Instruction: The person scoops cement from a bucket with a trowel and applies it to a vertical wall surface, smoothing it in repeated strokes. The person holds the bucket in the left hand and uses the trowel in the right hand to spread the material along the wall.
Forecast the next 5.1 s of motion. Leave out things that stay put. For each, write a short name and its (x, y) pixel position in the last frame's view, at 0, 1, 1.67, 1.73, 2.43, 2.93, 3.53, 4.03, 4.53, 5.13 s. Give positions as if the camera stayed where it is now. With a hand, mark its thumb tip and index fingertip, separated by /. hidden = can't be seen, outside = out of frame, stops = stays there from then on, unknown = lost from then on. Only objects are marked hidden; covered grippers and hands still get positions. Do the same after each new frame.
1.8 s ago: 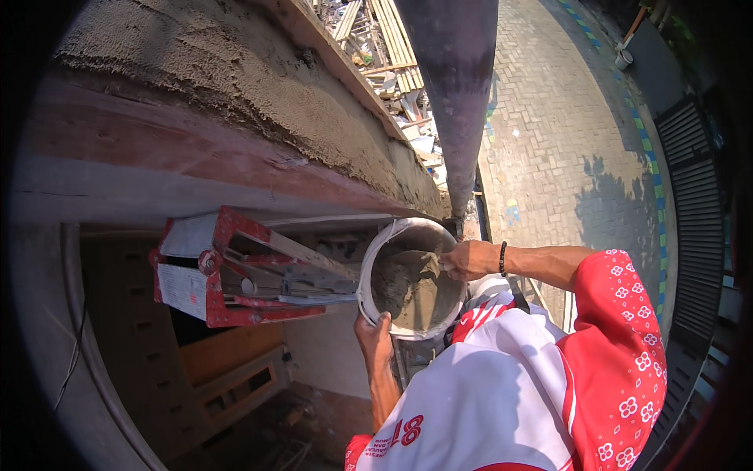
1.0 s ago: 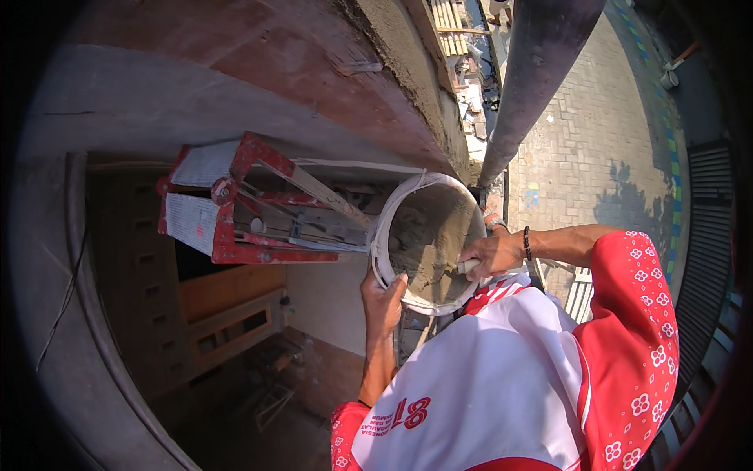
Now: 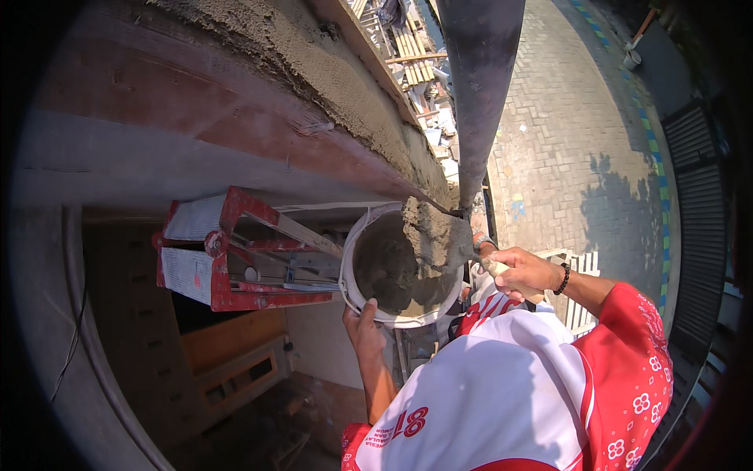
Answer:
white plastic cement bucket: (401, 266) (407, 286) (406, 286) (405, 286) (402, 274) (412, 287) (409, 284) (412, 281) (410, 288) (412, 283)
wooden-handled metal trowel: (455, 245) (415, 192) (412, 182) (412, 181) (411, 215) (448, 201) (427, 182) (438, 229) (431, 181) (411, 230)
left hand: (374, 301)/(366, 284) (385, 314)/(376, 299) (382, 307)/(376, 293) (381, 307)/(377, 293) (383, 310)/(378, 297) (383, 315)/(378, 305) (379, 315)/(375, 305) (382, 308)/(378, 301) (383, 318)/(377, 308) (386, 307)/(381, 300)
right hand: (498, 283)/(481, 274) (407, 237)/(423, 199) (396, 252)/(415, 205) (396, 252)/(415, 206) (406, 303)/(419, 257) (459, 238)/(453, 238) (441, 188)/(445, 204) (449, 237)/(450, 253) (435, 183)/(439, 203) (441, 238)/(448, 258)

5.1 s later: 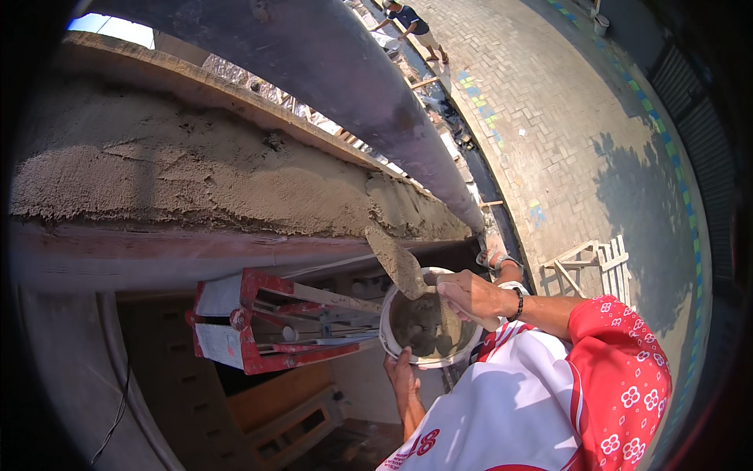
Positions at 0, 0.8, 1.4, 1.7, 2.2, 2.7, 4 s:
wooden-handled metal trowel: (409, 278) (437, 236) (444, 234) (432, 227) (415, 227) (398, 255) (435, 232)
right hand: (438, 280)/(451, 296) (443, 239)/(450, 250) (447, 237)/(451, 249) (432, 229)/(439, 242) (417, 229)/(426, 245) (421, 263)/(433, 281) (444, 239)/(451, 250)

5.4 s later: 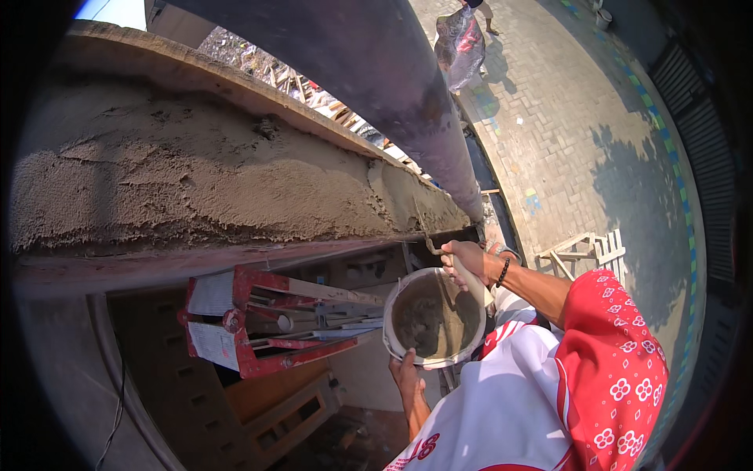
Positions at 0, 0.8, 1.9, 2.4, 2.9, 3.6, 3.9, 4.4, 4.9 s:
wooden-handled metal trowel: (434, 248) (452, 260) (453, 248) (461, 258) (433, 266) (428, 226) (409, 227) (446, 237) (412, 215)
right hand: (443, 249)/(451, 263) (460, 259)/(463, 275) (457, 248)/(461, 260) (464, 256)/(469, 268) (443, 266)/(450, 281) (431, 231)/(438, 244) (419, 238)/(431, 257) (452, 248)/(459, 267) (416, 222)/(424, 239)

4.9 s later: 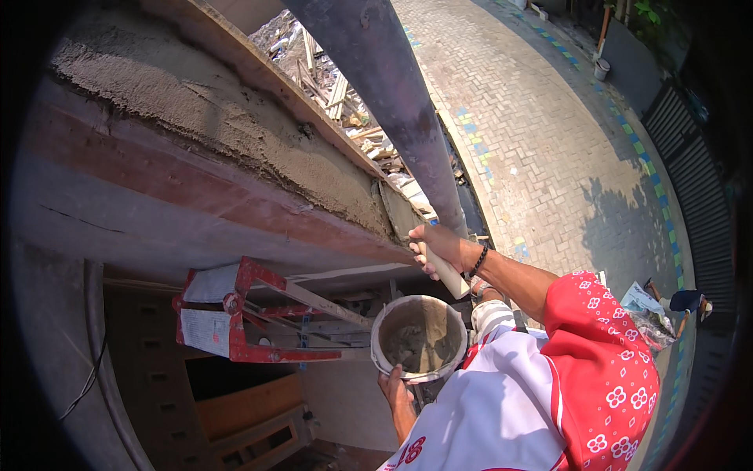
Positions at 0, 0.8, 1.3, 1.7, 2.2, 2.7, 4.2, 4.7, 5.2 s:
white plastic cement bucket: (419, 338) (418, 327) (418, 320) (418, 322) (410, 320) (411, 332) (411, 344) stops
wooden-handled metal trowel: (408, 230) (451, 295) (437, 301) (441, 320) (445, 327) (461, 268) (453, 284) (442, 247) (435, 259)
left hand: (398, 366)/(391, 359) (399, 356)/(391, 346) (400, 352)/(390, 336) (401, 348)/(391, 328) (388, 353)/(381, 339) (389, 362)/(381, 349) (388, 374)/(379, 364) stops
right hand: (412, 236)/(418, 251) (483, 313)/(484, 303) (467, 299)/(465, 296) (474, 313)/(465, 309) (491, 325)/(491, 326) (468, 300)/(470, 295) (445, 316)/(453, 297) (447, 254)/(446, 264) (442, 260)/(444, 273)

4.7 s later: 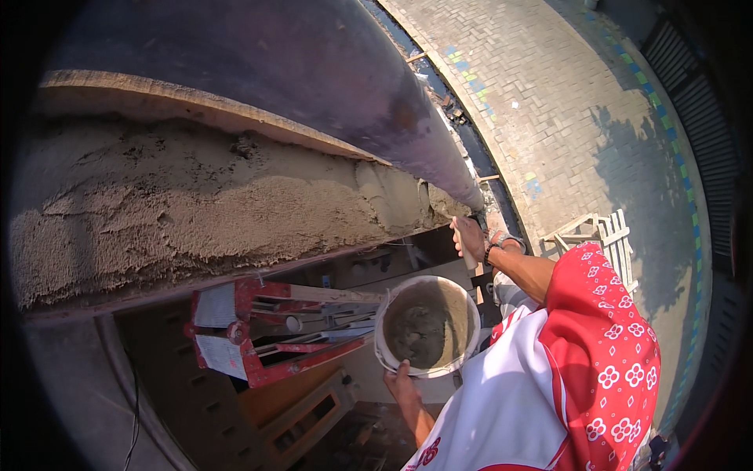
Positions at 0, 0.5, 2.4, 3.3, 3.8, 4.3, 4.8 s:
wooden-handled metal trowel: (448, 213) (442, 225) (448, 218) (420, 212) (405, 215) (408, 259) (416, 221)
left hand: (407, 363)/(397, 354) (407, 360)/(399, 353) (410, 355)/(404, 348) stops
right hand: (455, 220)/(455, 230) (451, 225)/(454, 239) (453, 217)/(454, 231) (430, 208)/(435, 224) (411, 220)/(417, 236) (432, 258)/(438, 272) (424, 226)/(429, 243)

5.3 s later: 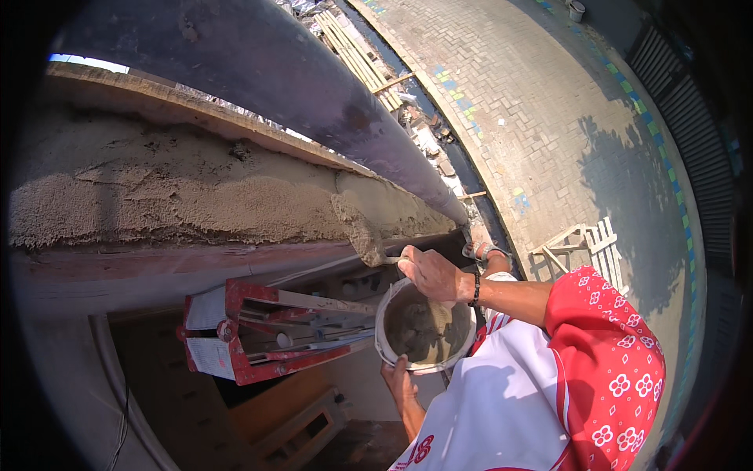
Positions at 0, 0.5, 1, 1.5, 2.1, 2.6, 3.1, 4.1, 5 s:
white plastic cement bucket: (425, 326) (424, 329) (423, 332) (421, 333) (423, 326) (423, 320) (418, 316) (397, 310) (399, 312)
wooden-handled metal trowel: (371, 248) (438, 270) (429, 256) (437, 223) (424, 272) (451, 276) (437, 296) (433, 329) (412, 220)
left hand: (404, 357)/(395, 348) (404, 363)/(398, 356) (404, 365)/(396, 362) (406, 370)/(398, 367) (407, 360)/(398, 352) (405, 352)/(396, 342) (400, 347)/(391, 333) (393, 341)/(371, 312) (382, 350)/(371, 334)
right hand: (404, 265)/(411, 268) (447, 280)/(453, 281) (436, 257)/(441, 269) (438, 221)/(439, 231) (436, 274)/(441, 287) (486, 289)/(481, 277) (453, 285)/(444, 279) (467, 328)/(454, 322) (430, 282)/(426, 254)

